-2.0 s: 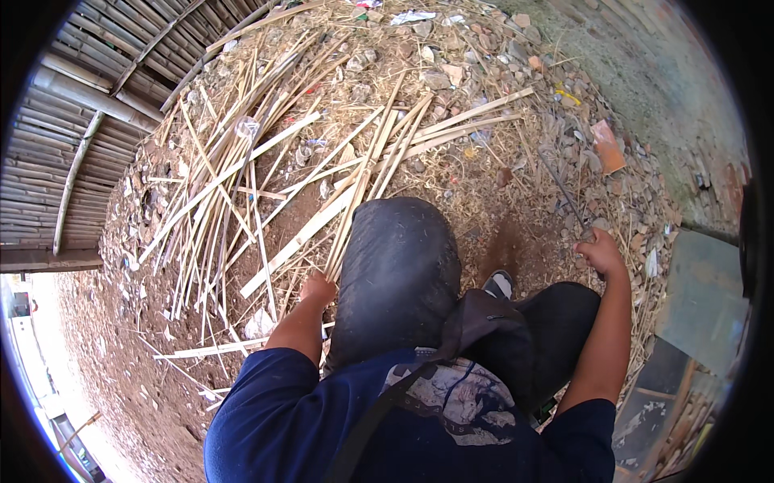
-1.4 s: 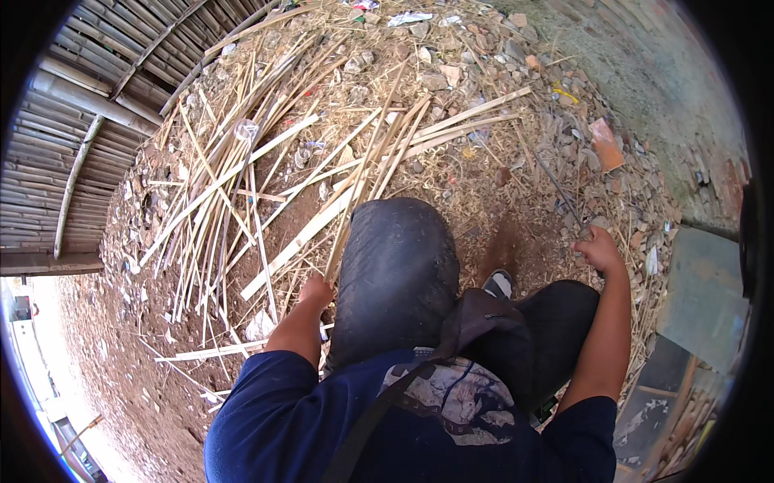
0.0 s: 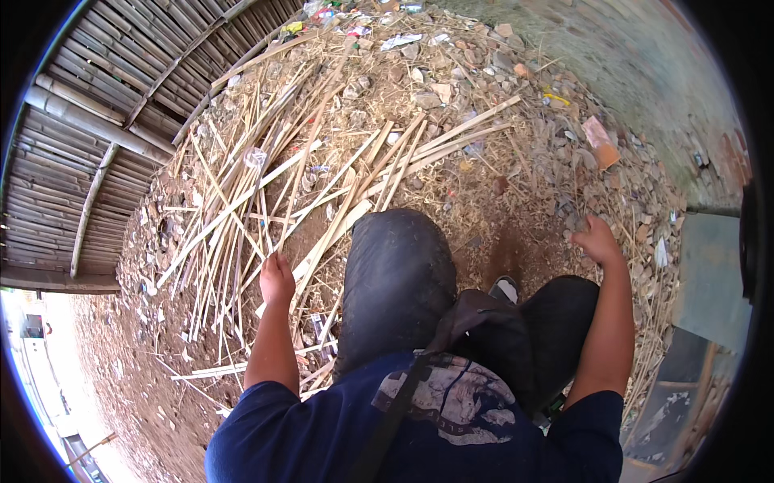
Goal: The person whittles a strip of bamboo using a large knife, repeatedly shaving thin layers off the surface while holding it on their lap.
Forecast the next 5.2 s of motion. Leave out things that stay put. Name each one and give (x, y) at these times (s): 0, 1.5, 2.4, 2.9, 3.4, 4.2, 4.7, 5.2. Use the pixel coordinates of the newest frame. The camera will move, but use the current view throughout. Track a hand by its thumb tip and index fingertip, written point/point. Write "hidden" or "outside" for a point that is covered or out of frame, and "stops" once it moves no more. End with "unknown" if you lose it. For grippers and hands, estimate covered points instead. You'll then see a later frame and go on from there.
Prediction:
large knife: (579, 199) (448, 215) (501, 153) (468, 217) (459, 213) (481, 185) (448, 208) (453, 214)
long thin bamboo strip: (301, 169) (462, 215) (455, 189) (460, 204) stops
left hand: (282, 257)/(279, 256) (338, 300)/(332, 302) (325, 316)/(310, 301) (344, 290)/(331, 296) (341, 286)/(327, 297) (349, 292)/(336, 300) (349, 295)/(337, 300) (352, 298)/(339, 306)
right hand: (572, 235)/(581, 226) (512, 236)/(507, 228) (534, 217)/(535, 198) (521, 247)/(519, 232) (507, 251)/(505, 230) (518, 238)/(516, 221) (504, 245)/(501, 229) (512, 244)/(506, 231)

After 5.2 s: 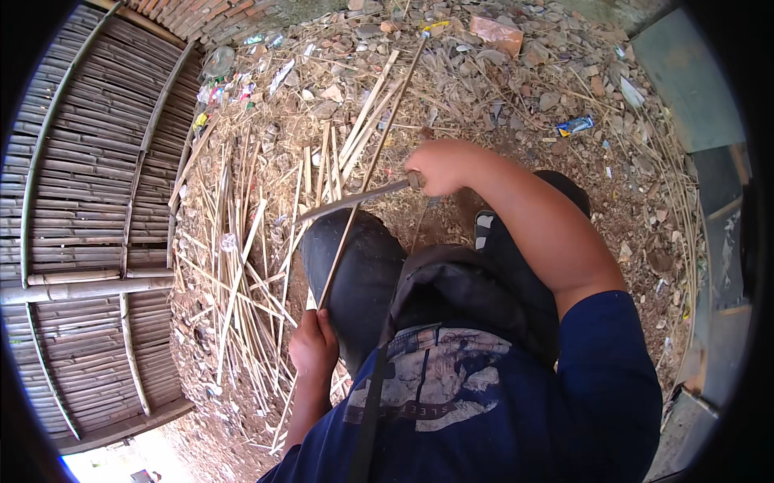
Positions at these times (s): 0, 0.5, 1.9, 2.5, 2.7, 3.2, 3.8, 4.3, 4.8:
large knife: (365, 196) (365, 188) (372, 167) (369, 163) (385, 148) (383, 149) (367, 174) (360, 204) (382, 163)
long thin bamboo strip: (366, 184) (375, 183) (369, 180) (369, 176) (378, 178) (383, 179) (367, 177) (365, 187) (376, 182)
right hand: (435, 186)/(427, 177) (437, 186)/(428, 171) (422, 194)/(420, 176) (431, 173)/(428, 167) (432, 169)/(432, 164) (428, 175)/(430, 160) (421, 192)/(419, 175) (424, 195)/(422, 183) (432, 175)/(431, 172)

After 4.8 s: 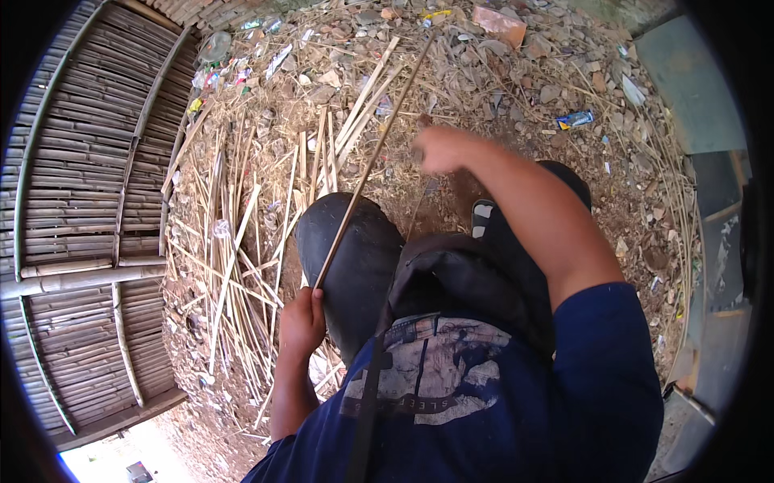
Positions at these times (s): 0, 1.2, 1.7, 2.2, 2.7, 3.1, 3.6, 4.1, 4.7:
large knife: (377, 150) (393, 136) (397, 111) (412, 80) (428, 40) (443, 34) (370, 169) (365, 188) (371, 151)
long thin bamboo strip: (371, 169) (357, 185) (355, 180) (348, 178) (375, 179) (382, 173) (376, 182) (380, 189) (369, 182)
left hand: (317, 289)/(313, 304) (303, 327)/(302, 336) (298, 332)/(297, 340) (294, 332)/(294, 339) (305, 338)/(300, 340) (315, 321)/(307, 319) (325, 316)/(322, 323) (323, 316)/(322, 326) (321, 317)/(324, 333)
right hand: (428, 163)/(427, 160) (442, 146)/(438, 141) (444, 138)/(441, 135) (449, 122)/(450, 103) (426, 96)/(430, 100) (430, 89)/(424, 93) (434, 160)/(436, 148) (440, 167)/(430, 162) (438, 170)/(436, 157)

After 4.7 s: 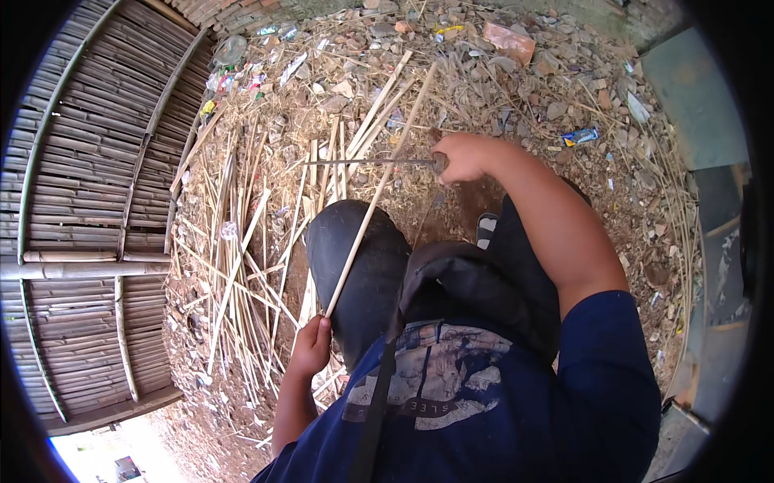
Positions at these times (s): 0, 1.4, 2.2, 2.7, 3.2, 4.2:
large knife: (382, 161) (366, 198) (365, 191) (397, 147) (371, 184) (396, 140)
long thin bamboo strip: (379, 191) (362, 207) (367, 202) (370, 197) (373, 190) (373, 189)
left hand: (326, 320)/(328, 337) (316, 322)/(319, 345) (314, 319)/(310, 333) (320, 317)/(314, 332) (320, 314)/(322, 327) (324, 306)/(321, 315)
right hand: (446, 181)/(444, 169) (436, 187)/(429, 174) (435, 181)/(431, 176) (446, 165)/(442, 160) (432, 193)/(433, 174) (443, 169)/(440, 159)

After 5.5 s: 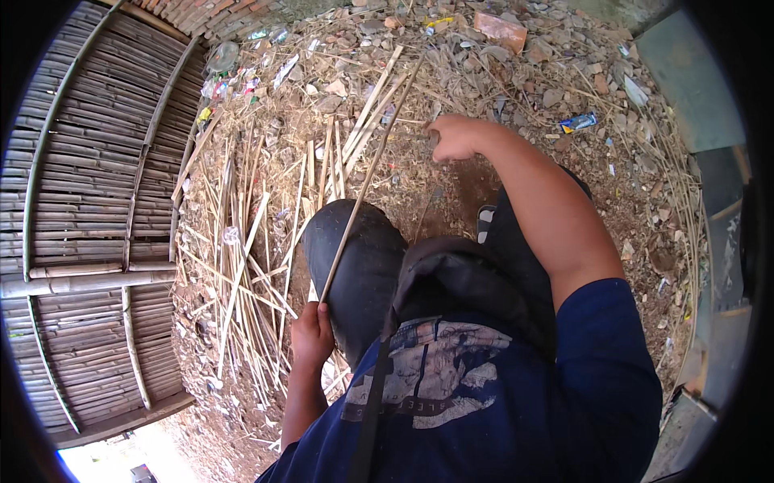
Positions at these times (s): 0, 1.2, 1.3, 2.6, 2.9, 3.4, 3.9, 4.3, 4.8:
large knife: (393, 128) (367, 183) (361, 196) (386, 115) (363, 191) (371, 178) (392, 138) (378, 161) (396, 125)
right hand: (442, 158)/(435, 153) (428, 183)/(424, 176) (428, 183)/(424, 174) (440, 152)/(441, 140) (431, 180)/(430, 170) (436, 171)/(433, 162) (441, 163)/(438, 157) (435, 167)/(433, 163) (440, 151)/(438, 146)

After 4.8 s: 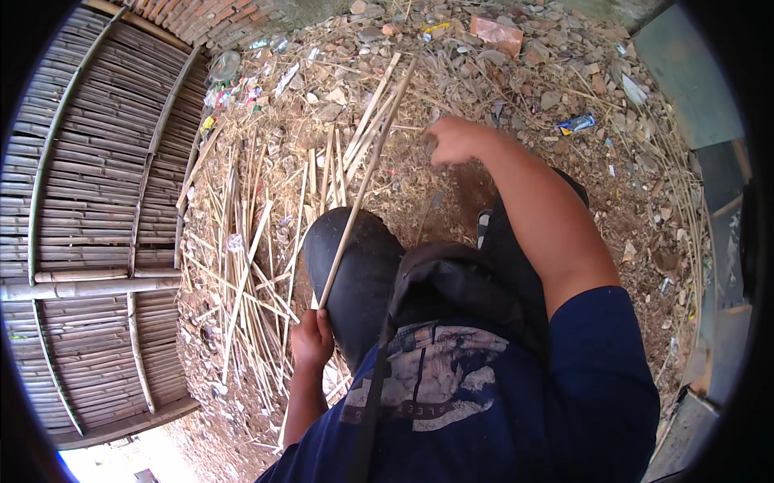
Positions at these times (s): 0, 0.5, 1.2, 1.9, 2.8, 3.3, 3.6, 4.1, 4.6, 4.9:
large knife: (393, 133) (401, 110) (404, 91) (383, 145) (393, 124) (398, 121) (362, 177) (367, 181) (357, 208) (363, 171)
left hand: (322, 312)/(319, 324) (320, 314)/(318, 325) (316, 326)/(317, 340) (318, 320)/(324, 338) (316, 312)/(320, 332) stops
right hand: (437, 157)/(435, 152) (440, 149)/(436, 133) (449, 131)/(450, 120) (434, 167)/(432, 152) (447, 152)/(447, 150) (446, 146)/(444, 145) (428, 175)/(426, 170) (433, 179)/(430, 175) (423, 195)/(422, 189) (426, 183)/(425, 178)

